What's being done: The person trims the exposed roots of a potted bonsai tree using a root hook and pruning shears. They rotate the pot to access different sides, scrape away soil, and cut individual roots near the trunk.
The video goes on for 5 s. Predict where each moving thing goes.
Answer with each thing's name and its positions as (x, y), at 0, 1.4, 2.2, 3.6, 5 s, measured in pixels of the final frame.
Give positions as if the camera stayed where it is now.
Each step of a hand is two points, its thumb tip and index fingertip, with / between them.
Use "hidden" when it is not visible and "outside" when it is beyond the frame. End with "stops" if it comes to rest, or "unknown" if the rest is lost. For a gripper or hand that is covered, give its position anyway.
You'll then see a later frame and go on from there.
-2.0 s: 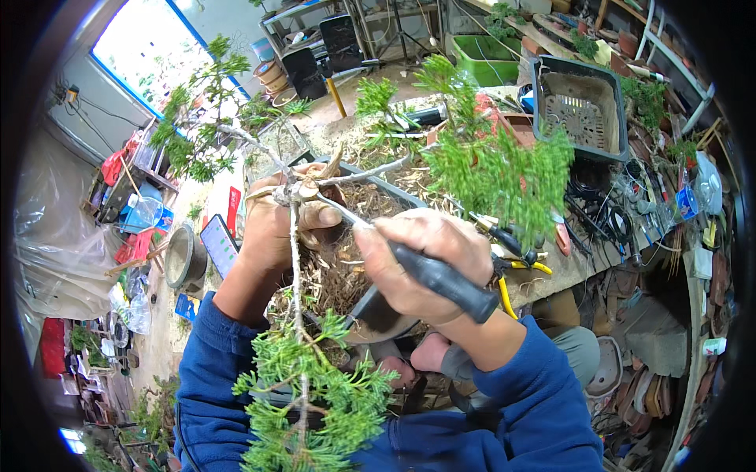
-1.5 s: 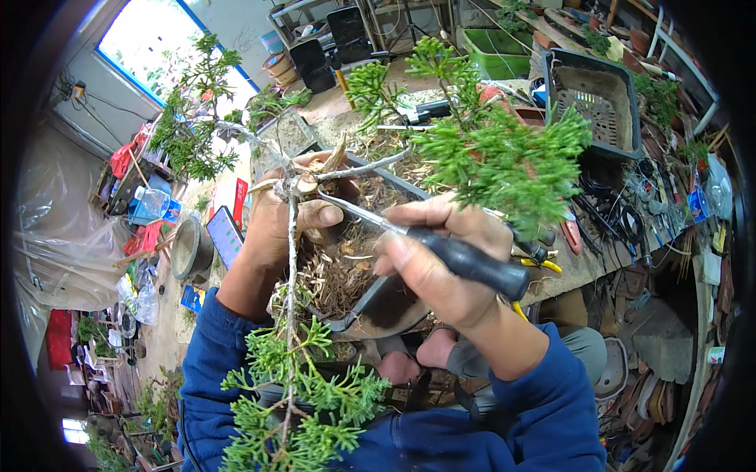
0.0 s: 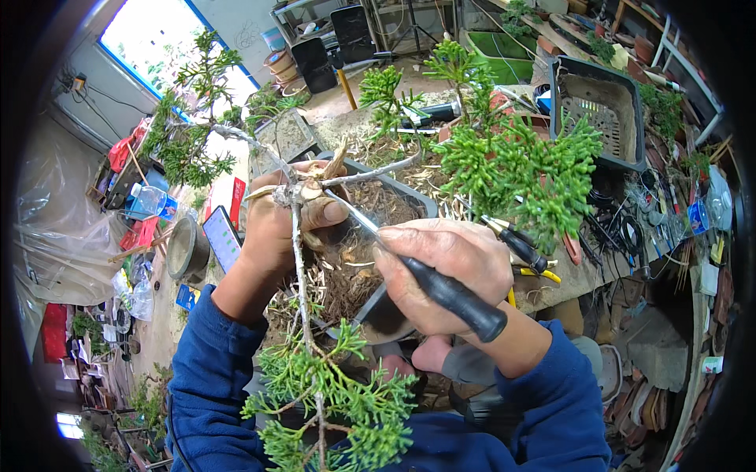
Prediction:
black-handled metal carving tool: (413, 269) (403, 278) (419, 207) (381, 272) (380, 273)
right hand: (385, 256)/(384, 237) (373, 263)/(373, 241) (432, 221)/(418, 201) (365, 273)/(367, 256) (356, 271)/(363, 255)

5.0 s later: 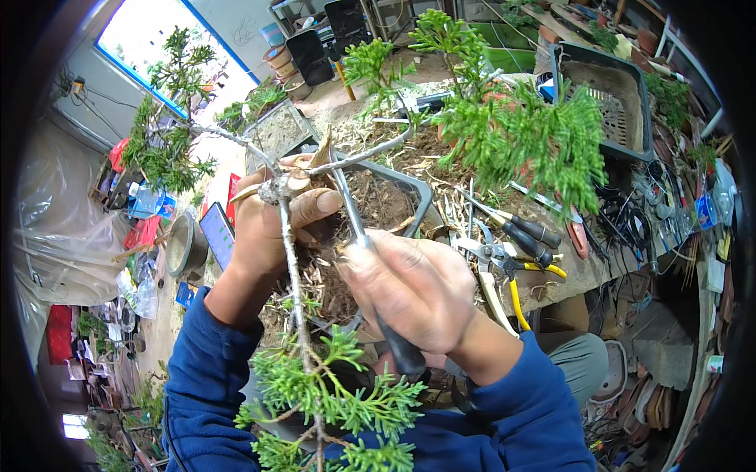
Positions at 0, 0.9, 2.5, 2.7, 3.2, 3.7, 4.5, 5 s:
black-handled metal carving tool: (372, 269) (432, 216) (351, 220) (360, 214) (381, 202) (594, 252) (426, 342) (441, 307)
juniper bonsai in a grey rectangular pot: (328, 227) (329, 229) (323, 238) (323, 237) (328, 236) (349, 247) (343, 226) (350, 226)
left hand: (338, 196)/(322, 163) (336, 204)/(324, 167) (335, 202)/(321, 162) (337, 206)/(322, 163) (335, 208)/(325, 170) (314, 216)/(318, 171) (336, 207)/(332, 172) (326, 202)/(294, 176)
right hand: (347, 268)/(353, 251) (385, 236)/(386, 206) (331, 191)/(351, 192) (326, 190)/(344, 189) (351, 193)/(361, 178) (534, 199)/(525, 167) (383, 424)/(421, 291) (433, 334)/(431, 257)

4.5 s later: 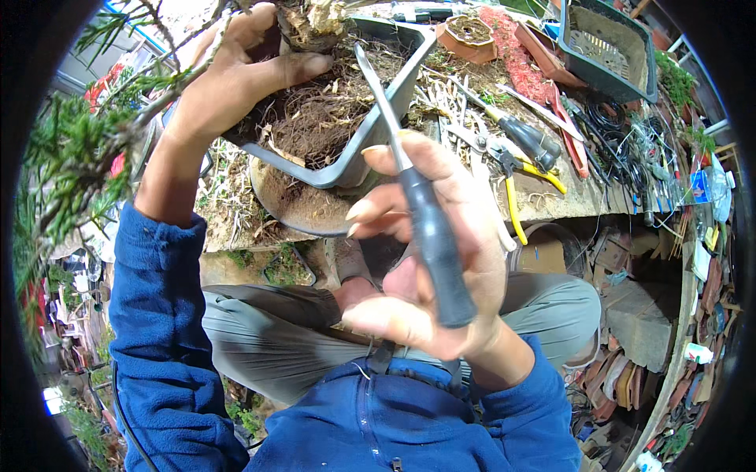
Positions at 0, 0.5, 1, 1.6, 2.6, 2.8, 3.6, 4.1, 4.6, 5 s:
black-handled metal carving tool: (418, 195) (436, 164) (420, 165) (454, 130) (372, 125) (401, 135) (370, 129) (409, 139) (366, 141) (391, 141)
left hand: (315, 62)/(316, 33) (304, 53)/(276, 21) (324, 48)/outside (327, 54)/outside (349, 35)/outside (352, 41)/outside (351, 36)/outside (350, 41)/outside (343, 39)/(322, 0) (327, 38)/outside
right hand: (347, 330)/(413, 132) (428, 184)/(424, 113) (424, 149)/(394, 103) (465, 140)/(425, 87) (370, 148)/(348, 84) (401, 126)/(365, 87) (375, 141)/(360, 69) (399, 86)/(354, 80) (369, 155)/(356, 95) (386, 166)/(379, 100)

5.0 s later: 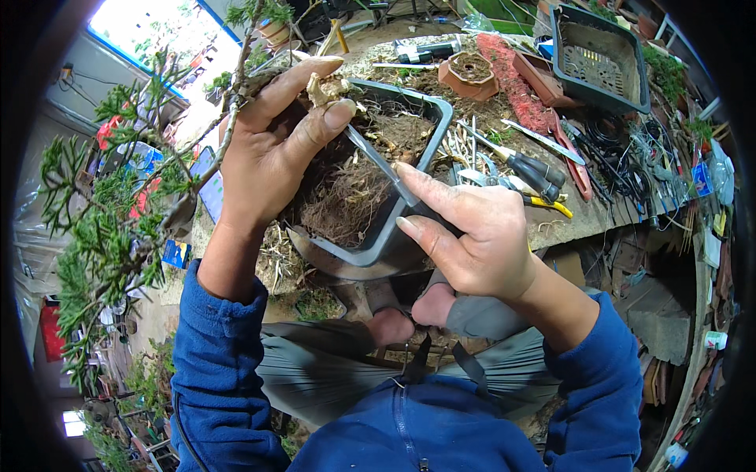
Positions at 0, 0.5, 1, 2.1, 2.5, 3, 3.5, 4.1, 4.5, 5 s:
black-handled metal carving tool: (416, 204) (415, 229) (451, 209) (430, 209) (460, 194) (414, 206) (457, 197) (471, 186) (422, 208) (410, 196)
left hand: (350, 114)/(333, 64) (353, 178)/(337, 49) (346, 112)/(345, 58) (368, 114)/(346, 69) (373, 113)/(346, 70) (369, 110)/(342, 73) (367, 116)/(346, 72) stops
right hand: (413, 224)/(403, 170) (424, 242)/(405, 178) (446, 179)/(398, 148) (436, 226)/(396, 173) (448, 170)/(402, 153) (421, 222)/(394, 163) (453, 178)/(406, 150) (464, 153)/(413, 138) (426, 219)/(393, 167) (421, 212)/(395, 166)

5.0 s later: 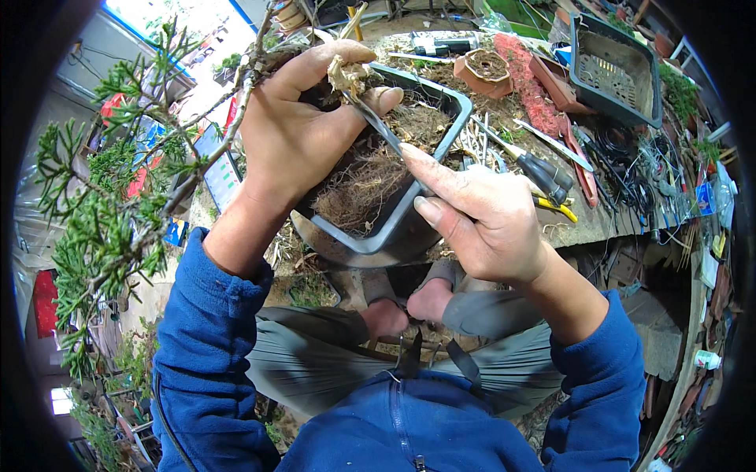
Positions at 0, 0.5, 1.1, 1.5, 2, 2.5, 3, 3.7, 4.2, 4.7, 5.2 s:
black-handled metal carving tool: (423, 184) (450, 200) (465, 203) (466, 197) (456, 204) (412, 209) (438, 177) (427, 164) (436, 190) (414, 178) (449, 194)
left hand: (391, 100)/(367, 59) (387, 110)/(372, 54) (392, 107)/(377, 54) (400, 104)/(380, 54) (402, 105)/(378, 60) (394, 104)/(375, 60) (384, 107)/(369, 53) (387, 108)/(373, 65) (342, 133)/(365, 46) (379, 98)/(376, 60) (326, 114)/(363, 57)
right hand: (433, 202)/(410, 152) (456, 195)/(416, 154) (478, 180)/(424, 148) (478, 171)/(423, 141) (467, 184)/(417, 147) (412, 223)/(401, 165) (422, 184)/(407, 147) (425, 179)/(416, 139) (431, 193)/(408, 168) (402, 179)/(385, 155) (430, 174)/(405, 159)

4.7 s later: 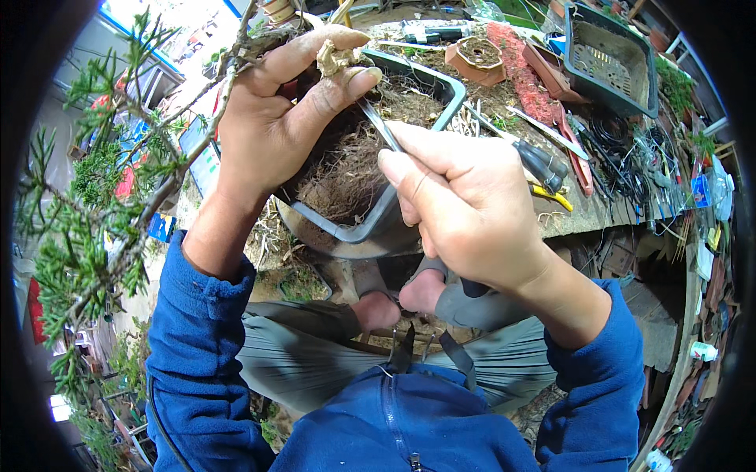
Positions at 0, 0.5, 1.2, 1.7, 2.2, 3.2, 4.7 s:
black-handled metal carving tool: (404, 163) (440, 179) (419, 203) (408, 195) (422, 193) (413, 194) (477, 310)
left hand: (367, 81)/(363, 43) (311, 96)/(351, 40) (333, 113)/(339, 35) (347, 102)/(336, 43) (340, 113)/(335, 70) (348, 122)/(343, 76) (224, 190)/(211, 203)
right hand: (391, 164)/(373, 140) (420, 157)/(394, 144) (395, 181)/(382, 130) (380, 184)/(366, 121) (408, 202)/(373, 127) (397, 199)/(358, 130) (468, 322)/(450, 280)

